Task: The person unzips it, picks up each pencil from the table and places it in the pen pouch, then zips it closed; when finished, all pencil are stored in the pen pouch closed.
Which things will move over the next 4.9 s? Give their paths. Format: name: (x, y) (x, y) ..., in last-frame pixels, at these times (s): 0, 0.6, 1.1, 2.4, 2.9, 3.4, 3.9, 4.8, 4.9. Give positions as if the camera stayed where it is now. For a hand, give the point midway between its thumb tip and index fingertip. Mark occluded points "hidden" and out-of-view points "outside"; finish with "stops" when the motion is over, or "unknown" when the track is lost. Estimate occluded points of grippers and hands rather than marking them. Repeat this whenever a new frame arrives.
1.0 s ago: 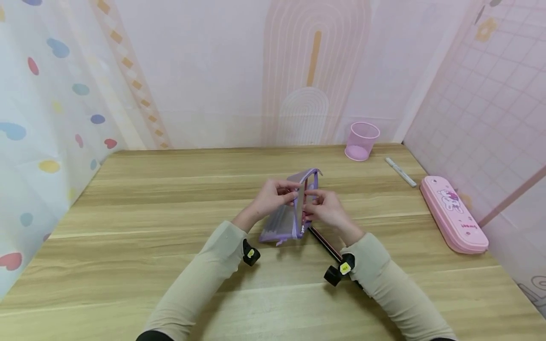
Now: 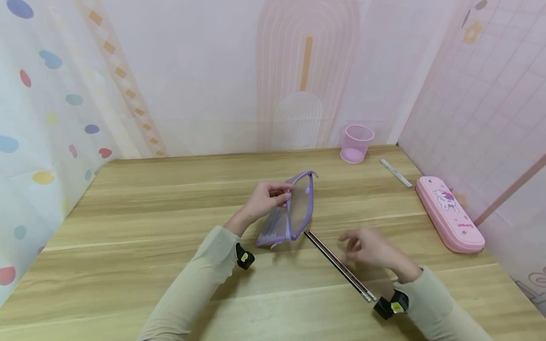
red pencil: (341, 265) (339, 264) (339, 260) (308, 211) (301, 207) hidden hidden hidden hidden
right hand: (326, 247) (325, 266) (326, 258) (293, 207) (285, 203) (294, 204) (316, 265) (320, 270) (320, 271)

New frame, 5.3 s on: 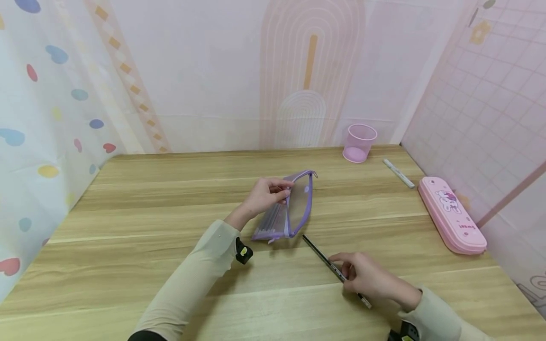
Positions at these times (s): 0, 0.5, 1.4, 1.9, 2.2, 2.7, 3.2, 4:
black pencil: (336, 271) (350, 228) (326, 215) (318, 215) (310, 212) (303, 209) hidden hidden
right hand: (323, 270) (338, 230) (314, 215) (305, 216) (297, 211) (287, 211) (299, 211) (315, 196)

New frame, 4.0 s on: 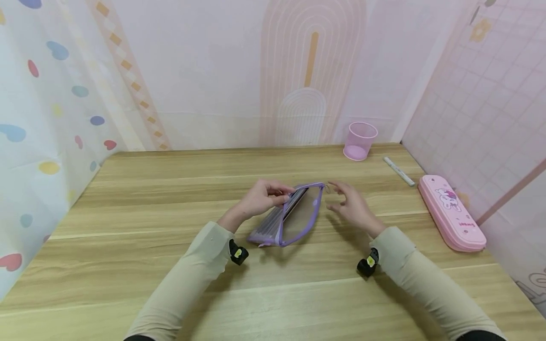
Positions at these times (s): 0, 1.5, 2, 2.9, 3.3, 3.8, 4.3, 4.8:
purple mesh pen pouch: (289, 215) (281, 205) (283, 205) (278, 199) (278, 199) (277, 199) (279, 207) (277, 210)
left hand: (278, 195) (234, 208) (233, 195) (309, 191) (318, 195) (316, 184) (308, 194) (294, 194)
right hand: (314, 194) (307, 195) (310, 197) (306, 197) (308, 199) (303, 199) (299, 205) (297, 206)

